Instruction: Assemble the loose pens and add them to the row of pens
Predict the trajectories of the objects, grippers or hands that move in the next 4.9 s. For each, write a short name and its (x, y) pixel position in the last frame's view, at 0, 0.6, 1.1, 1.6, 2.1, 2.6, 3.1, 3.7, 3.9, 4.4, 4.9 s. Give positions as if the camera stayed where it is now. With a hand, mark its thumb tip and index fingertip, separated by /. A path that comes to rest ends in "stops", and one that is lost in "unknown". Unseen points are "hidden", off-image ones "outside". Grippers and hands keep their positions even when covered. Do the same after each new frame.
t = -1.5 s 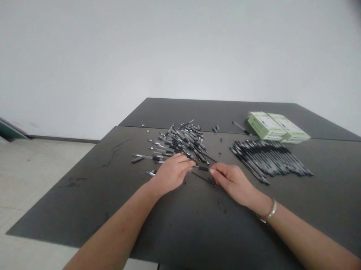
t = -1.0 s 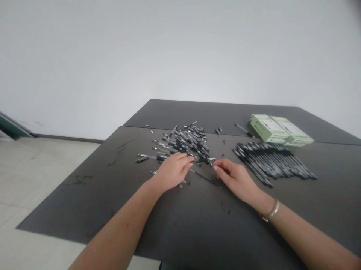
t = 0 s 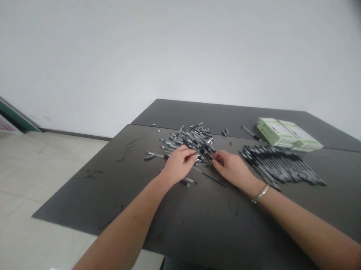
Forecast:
clear pen with black grip: (195, 153) (203, 157) (204, 159) (205, 161) (206, 164) (208, 167) (212, 165) (244, 157) (252, 163) (256, 171) (257, 171)
clear pen cap with black clip: (214, 158) (223, 160) (227, 161) (228, 161) (228, 165) (229, 168) (228, 164) (255, 146) (250, 144) hidden hidden
left hand: (196, 155)/(198, 156) (199, 161)/(203, 160) (199, 163)/(204, 161) (200, 165)/(205, 164) (202, 168)/(207, 166) (204, 170)/(207, 171) (205, 169)/(209, 168) (202, 166)/(207, 161) (199, 163)/(203, 159) (195, 159)/(197, 157) (193, 161)/(196, 160)
right hand: (215, 161)/(215, 160) (227, 165)/(225, 160) (231, 165)/(227, 161) (233, 165)/(229, 160) (230, 168)/(225, 164) (228, 170)/(224, 168) (226, 167)/(223, 165) (248, 148)/(243, 155) (245, 151)/(250, 160) (246, 161)/(252, 161) (239, 162)/(241, 164)

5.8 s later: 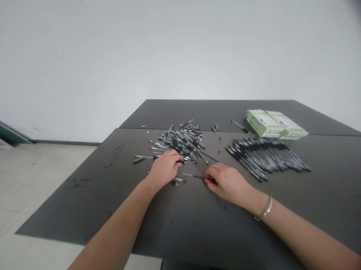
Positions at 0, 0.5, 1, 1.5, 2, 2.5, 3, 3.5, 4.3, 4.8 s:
thin black ink refill: (199, 177) (207, 168) (208, 168) (207, 170) (208, 171) (206, 167) (200, 166) hidden hidden hidden
clear pen barrel with black grip: (177, 160) (178, 156) (181, 159) (181, 160) (185, 164) stops
left hand: (180, 163)/(184, 162) (183, 157)/(187, 154) (185, 159)/(194, 156) (184, 163)/(195, 160) (190, 169)/(202, 169) (189, 167)/(201, 164) (192, 169)/(203, 165) stops
right hand: (209, 179)/(209, 181) (215, 175)/(208, 171) (215, 176)/(208, 174) (217, 176)/(208, 176) (210, 176)/(204, 171) (217, 171)/(212, 169) (213, 171)/(208, 167) (226, 158)/(220, 156) (208, 165)/(203, 162) (209, 166)/(207, 167)

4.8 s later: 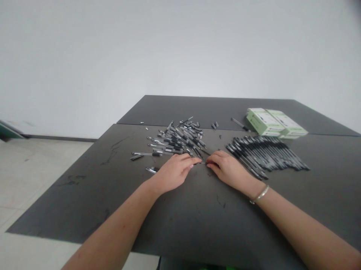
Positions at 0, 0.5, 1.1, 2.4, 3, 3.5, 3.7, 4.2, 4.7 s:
silver cone pen tip: (207, 163) (206, 164) (206, 165) (204, 168) stops
left hand: (192, 166)/(202, 161) (193, 167)/(204, 163) (194, 168)/(204, 165) (196, 170)/(202, 168) stops
right hand: (209, 164)/(207, 165) (211, 166)/(207, 163) (209, 168)/(204, 165) (207, 170)/(204, 170) (205, 172)/(204, 172) (204, 172)/(204, 174) (205, 171)/(204, 173) (204, 171)/(206, 177) (203, 171)/(206, 178)

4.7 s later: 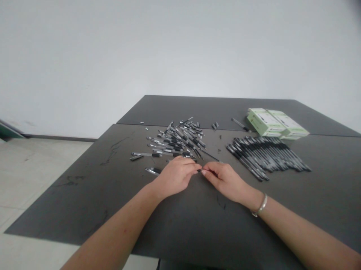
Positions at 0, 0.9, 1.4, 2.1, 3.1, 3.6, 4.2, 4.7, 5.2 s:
clear pen barrel with black grip: (188, 170) (186, 166) (186, 165) (181, 159) (187, 167) (190, 171) (193, 171) (194, 168) (194, 167)
silver cone pen tip: (204, 170) (203, 167) (203, 165) (195, 153) (202, 158) (205, 165) hidden hidden hidden
clear pen cap with black clip: hidden (222, 166) (221, 165) (217, 162) (216, 159) (214, 163) (211, 167) stops
left hand: (195, 171)/(203, 170) (194, 168)/(200, 166) (193, 167)/(201, 163) (191, 159)/(194, 155) (197, 167)/(197, 170) (202, 174)/(204, 172) (203, 178)/(204, 176) (194, 170)/(203, 168) (193, 170)/(198, 164)
right hand: (204, 172)/(207, 179) (225, 167)/(221, 166) (225, 167)/(220, 166) (214, 163)/(215, 166) (218, 159)/(213, 157) (216, 163)/(210, 161) (210, 171)/(205, 169) (211, 167)/(208, 167) (211, 166)/(208, 167)

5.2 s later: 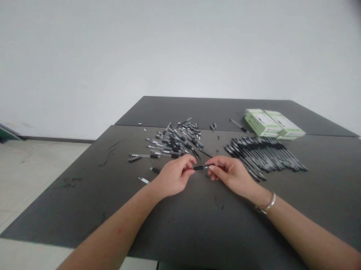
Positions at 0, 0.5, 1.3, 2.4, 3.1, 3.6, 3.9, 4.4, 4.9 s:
clear pen barrel with black grip: (192, 168) (198, 167) (240, 170) (238, 165) hidden hidden hidden hidden hidden
clear pen cap with black clip: (210, 166) (215, 162) (231, 153) (226, 154) hidden hidden hidden hidden hidden
thin black ink refill: (212, 158) (212, 158) (212, 158) (212, 158) (212, 158) (213, 155) (213, 156) (214, 155) (219, 152)
left hand: (191, 171)/(196, 165) (196, 171)/(199, 164) (188, 164)/(192, 165) (187, 163)/(191, 165) (167, 150)/(172, 146) (164, 153)/(169, 150) (165, 154)/(169, 149) (172, 156)/(176, 153) (175, 152)/(179, 151)
right hand: (208, 167)/(206, 168) (205, 170)/(202, 164) (229, 153)/(236, 159) (230, 156)/(230, 156) (222, 163)/(223, 165) (223, 162)/(222, 162) (223, 163)/(222, 164) (222, 163)/(220, 160) (221, 161)/(215, 150)

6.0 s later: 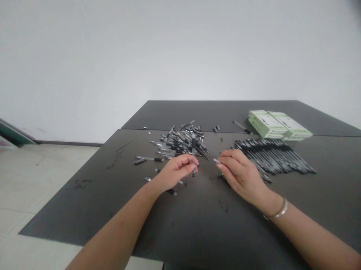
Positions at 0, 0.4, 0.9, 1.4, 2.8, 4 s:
thin black ink refill: (222, 164) (225, 155) (226, 156) (226, 157) (222, 156) (209, 158)
clear pen barrel with black grip: (189, 166) (199, 159) stops
left hand: (197, 165)/(199, 167) (192, 165)/(199, 168) (190, 162)/(195, 167) stops
right hand: (220, 166)/(216, 165) (227, 160)/(218, 153) (229, 160)/(220, 154) (229, 161)/(221, 155) (241, 154)/(230, 148) (223, 171)/(222, 173)

